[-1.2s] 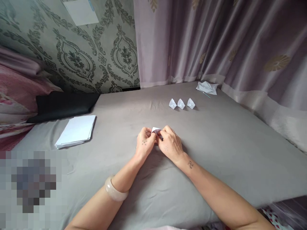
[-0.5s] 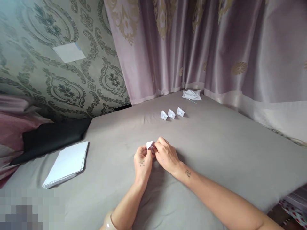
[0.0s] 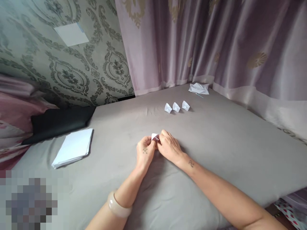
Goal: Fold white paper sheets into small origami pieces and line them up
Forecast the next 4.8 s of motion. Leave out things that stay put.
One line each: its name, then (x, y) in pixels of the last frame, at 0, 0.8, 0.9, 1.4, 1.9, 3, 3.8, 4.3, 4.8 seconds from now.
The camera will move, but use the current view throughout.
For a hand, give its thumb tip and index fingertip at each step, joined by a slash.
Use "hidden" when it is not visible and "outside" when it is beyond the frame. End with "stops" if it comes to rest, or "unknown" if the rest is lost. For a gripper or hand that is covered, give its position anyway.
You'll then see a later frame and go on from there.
small white origami piece: (155, 137) (151, 139) (150, 139) (158, 111) stops
left hand: (156, 139)/(157, 139) (150, 135)/(150, 134) (149, 134)/(149, 137) (142, 132)/(143, 134) (143, 132)/(143, 134) (74, 136)/(75, 139) (88, 151)/(79, 145) (85, 152)/(78, 142) (79, 148)/(78, 145)
right hand: (159, 140)/(158, 142) (155, 147)/(152, 148) (154, 146)/(152, 147) (163, 115)/(160, 115) (164, 113)/(163, 110) (160, 139)/(156, 139) stops

